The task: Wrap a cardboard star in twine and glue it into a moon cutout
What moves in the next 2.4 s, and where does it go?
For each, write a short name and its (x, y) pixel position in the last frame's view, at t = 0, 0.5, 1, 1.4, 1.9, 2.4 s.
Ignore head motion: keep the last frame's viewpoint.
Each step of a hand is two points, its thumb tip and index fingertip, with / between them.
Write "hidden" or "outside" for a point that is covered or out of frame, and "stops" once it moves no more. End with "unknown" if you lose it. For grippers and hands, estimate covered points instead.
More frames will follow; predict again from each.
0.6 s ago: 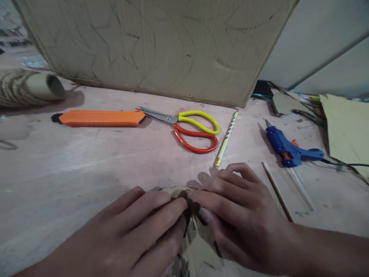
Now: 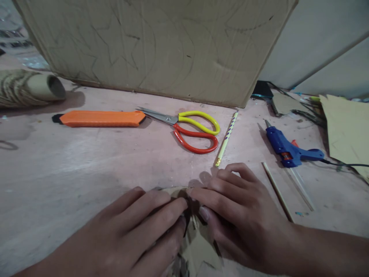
left hand: (173, 248)/(185, 231) (177, 241)/(188, 226) (168, 241)/(178, 241) (159, 250)/(169, 261) (166, 253)/(168, 264) outside/(204, 262)
right hand: (205, 206)/(188, 196) (207, 207)/(189, 198) (207, 223)/(203, 216) (204, 234)/(209, 232) (204, 233)/(209, 237) (243, 203)/(244, 217)

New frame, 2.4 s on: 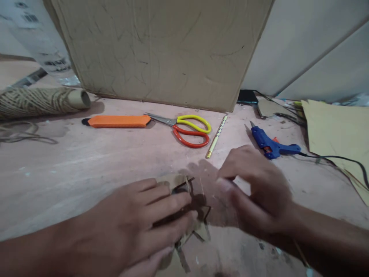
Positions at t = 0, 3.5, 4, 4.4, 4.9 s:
blue hot glue gun: (268, 144) (252, 144) (240, 171) (244, 180) (242, 188)
cardboard crescent moon with star: (179, 223) (179, 223) (179, 223) (176, 219) (174, 213)
left hand: (174, 237)/(194, 222) (173, 243)/(183, 232) unknown
right hand: (222, 176)/(223, 186) (237, 153)/(239, 147) (227, 176)/(219, 170) (228, 185)/(229, 185) (224, 195)/(226, 189)

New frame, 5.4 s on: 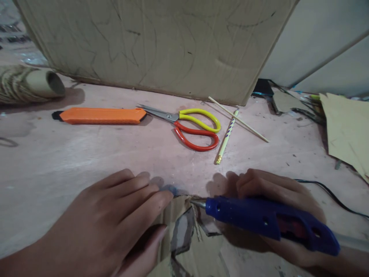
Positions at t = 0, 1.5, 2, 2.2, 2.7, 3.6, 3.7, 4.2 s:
blue hot glue gun: (268, 221) (269, 230) (277, 227) (275, 226) (273, 223) (275, 232) (275, 232) hidden
left hand: (152, 219)/(175, 206) (153, 217)/(172, 209) stops
right hand: (237, 221)/(242, 212) (241, 215)/(249, 215) (242, 214)/(249, 210) (246, 214)/(250, 209) (246, 216)/(256, 213) (247, 223)/(250, 216) (244, 221)/(248, 215) unknown

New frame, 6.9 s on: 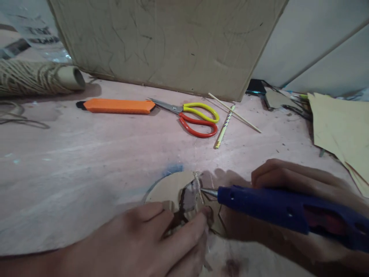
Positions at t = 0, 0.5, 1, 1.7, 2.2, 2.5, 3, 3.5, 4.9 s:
blue hot glue gun: (291, 211) (272, 203) (277, 209) (279, 210) (287, 210) (282, 208) (288, 210) (282, 214) hidden
right hand: (253, 211)/(252, 197) (250, 211)/(251, 201) (246, 209)/(262, 209) (246, 209)/(276, 216) (256, 214)/(273, 210) (253, 202)/(271, 210) (255, 202)/(278, 213) (247, 212)/(279, 222) unknown

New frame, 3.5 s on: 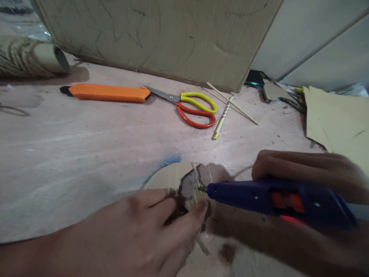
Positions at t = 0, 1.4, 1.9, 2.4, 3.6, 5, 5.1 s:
blue hot glue gun: (279, 199) hidden (286, 203) (278, 206) (282, 205) (257, 135) (256, 138)
cardboard crescent moon with star: (176, 197) (176, 197) (176, 197) (176, 197) (176, 197) (177, 207) (175, 207)
left hand: (187, 251)/(192, 230) (179, 245)/(188, 233) (186, 247)/(190, 232) (191, 250)/(197, 227) (187, 254)/(192, 231) (146, 200)/(169, 196) (156, 186)/(163, 193)

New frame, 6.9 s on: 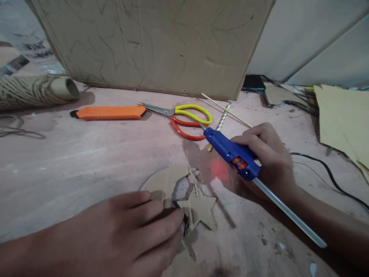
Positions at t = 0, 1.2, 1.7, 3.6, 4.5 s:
blue hot glue gun: (232, 154) (230, 149) (225, 143) (291, 154) (291, 154)
cardboard crescent moon with star: (174, 205) (177, 219) (180, 216) (176, 221) (176, 221)
loose length of twine: (15, 129) (15, 129) (15, 129) (61, 140) outside
left hand: (171, 256)/(176, 238) (151, 237)/(182, 196) (163, 250)/(186, 212) (67, 137)/(71, 139) (114, 144)/(90, 167)
right hand: (229, 158)/(227, 145) (229, 158)/(224, 141) (228, 153)/(221, 140) (268, 157)/(267, 145) (128, 139)/(134, 148)

